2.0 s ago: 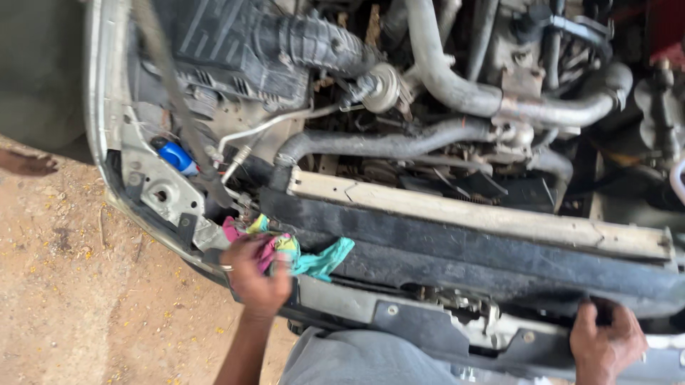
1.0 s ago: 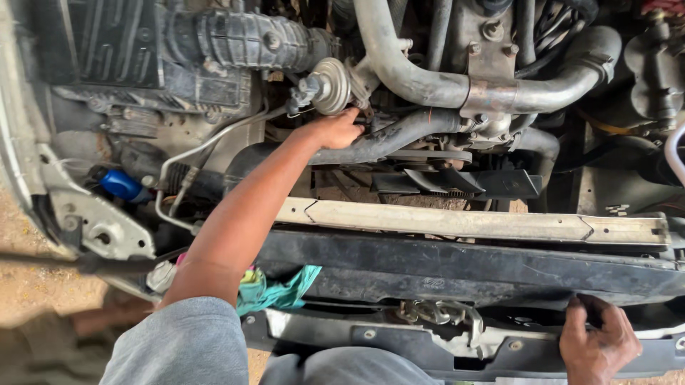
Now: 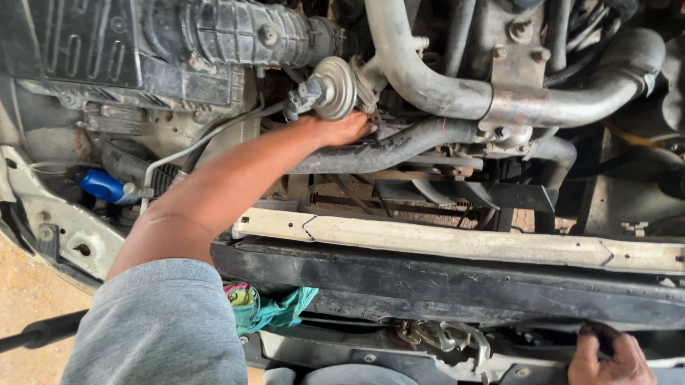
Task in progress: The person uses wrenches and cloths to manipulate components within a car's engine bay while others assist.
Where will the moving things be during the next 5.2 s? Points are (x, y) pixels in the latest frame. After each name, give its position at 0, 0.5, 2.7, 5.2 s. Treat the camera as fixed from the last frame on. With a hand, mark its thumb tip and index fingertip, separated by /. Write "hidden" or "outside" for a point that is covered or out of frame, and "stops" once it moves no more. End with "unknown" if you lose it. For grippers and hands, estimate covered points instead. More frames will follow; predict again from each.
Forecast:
left hand: (364, 128)/(346, 127) (367, 126)/(359, 123) (365, 131)/(353, 136) (377, 120)/(372, 112)

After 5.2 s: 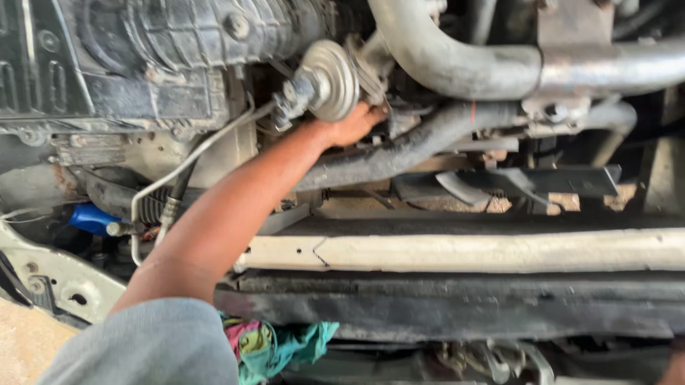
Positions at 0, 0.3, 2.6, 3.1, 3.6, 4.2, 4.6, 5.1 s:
left hand: (385, 112)/(378, 102) (379, 111)/(368, 107) (371, 110)/(369, 99) (381, 116)/(369, 107) (379, 109)/(367, 101) stops
right hand: (667, 343)/(659, 337) (673, 351)/(665, 347) (649, 348)/(643, 341) (666, 349)/(657, 340) (676, 352)/(672, 347) outside (683, 350)/(677, 345) outside/(430, 358)

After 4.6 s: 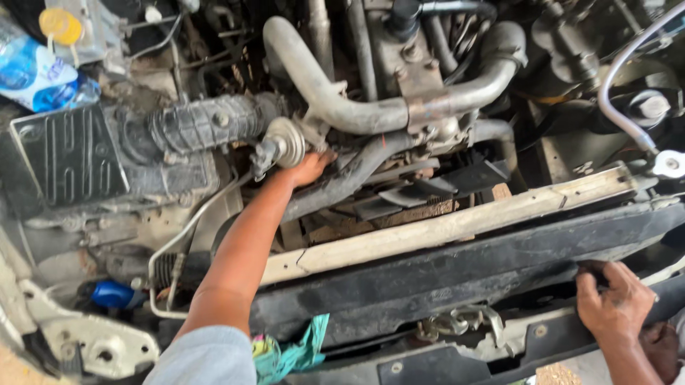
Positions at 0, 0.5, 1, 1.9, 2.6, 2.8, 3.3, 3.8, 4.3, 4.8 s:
teal, pink and yellow cloth bundle: (287, 351) (287, 351) (313, 323) outside (540, 119) (513, 186) (461, 313) (524, 318) (534, 333) (539, 333)
right hand: (591, 275)/(588, 274) (404, 342)/(395, 305) (281, 384)/(268, 374) outside (510, 138)/(560, 49) unknown

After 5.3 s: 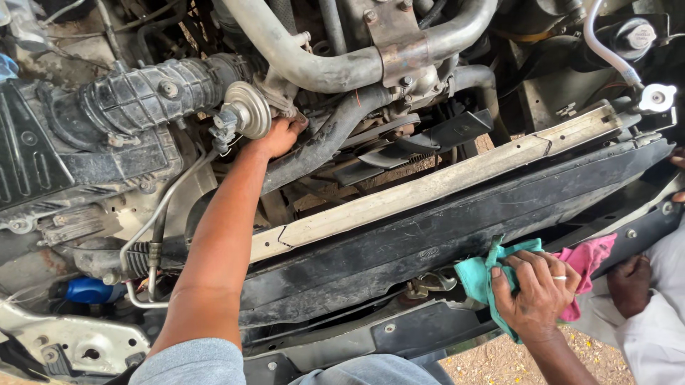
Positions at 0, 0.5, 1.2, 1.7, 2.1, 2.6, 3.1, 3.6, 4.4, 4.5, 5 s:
teal, pink and yellow cloth bundle: (527, 280) (522, 276) (522, 274) (526, 273) (525, 277) (524, 275) (525, 276) (526, 275) (524, 274) (522, 276) (555, 294)
left hand: (304, 121)/(299, 120) (304, 122)/(301, 117) (308, 119)/(298, 109) (307, 125)/(300, 116) (292, 143)/(284, 121) (263, 150)/(240, 146) (228, 160)/(221, 148) (226, 152)/(218, 149) (274, 133)/(272, 126) stops
right hand: (496, 265)/(509, 259) (496, 264)/(506, 259) (496, 264)/(509, 267) (498, 263)/(510, 266) (498, 266)/(511, 268) (501, 269)/(512, 267) (505, 269)/(515, 271) (505, 269)/(515, 271) (498, 264)/(508, 265) (499, 263)/(509, 268) (618, 279)/(588, 292)

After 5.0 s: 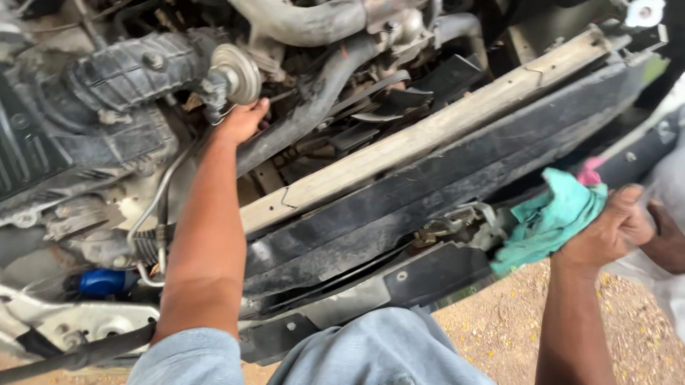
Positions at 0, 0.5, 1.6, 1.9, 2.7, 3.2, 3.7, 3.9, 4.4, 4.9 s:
teal, pink and yellow cloth bundle: (557, 214) (515, 215) (505, 199) (578, 236) (435, 235) stops
left hand: (266, 99)/(265, 99) (265, 97)/(264, 109) (262, 100)/(256, 104) (264, 98)/(256, 102) (262, 99)/(254, 99) (265, 101)/(258, 96) (285, 104)/(274, 93) (289, 94)/(278, 96) (291, 88)/(286, 90) (292, 93)/(278, 93)
right hand: (617, 189)/(589, 210) (510, 188)/(535, 170) (484, 164)/(476, 118) (594, 238)/(596, 212) (394, 34)/(403, 33) (386, 34)/(391, 32) (400, 7)/(407, 11) (398, 7)/(408, 13) (401, 20)/(401, 7) (382, 37)/(392, 13)

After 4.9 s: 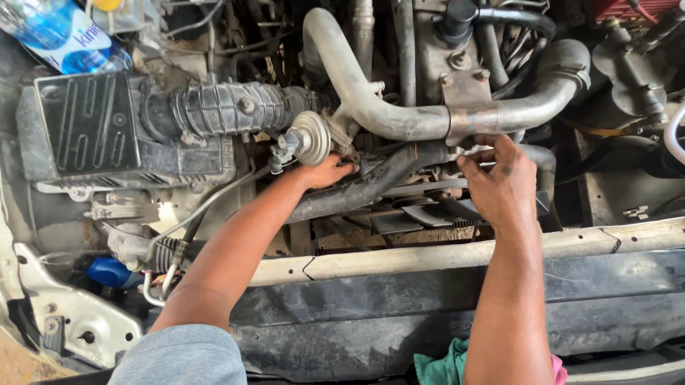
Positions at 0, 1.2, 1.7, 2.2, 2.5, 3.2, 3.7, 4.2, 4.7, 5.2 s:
left hand: (355, 169)/(342, 163) (355, 163)/(355, 158) (356, 165)/(352, 162) (360, 167)/(357, 157) (358, 163)/(356, 158) (361, 167)/(357, 157) (361, 170)/(351, 159) (358, 164)/(354, 155) stops
right hand: (462, 160)/(478, 142) (460, 159)/(475, 143) (458, 160)/(474, 144) (459, 160)/(474, 144) (459, 157)/(470, 147) (421, 191)/(426, 160) (467, 153)/(474, 145) (468, 156)/(477, 145) stops

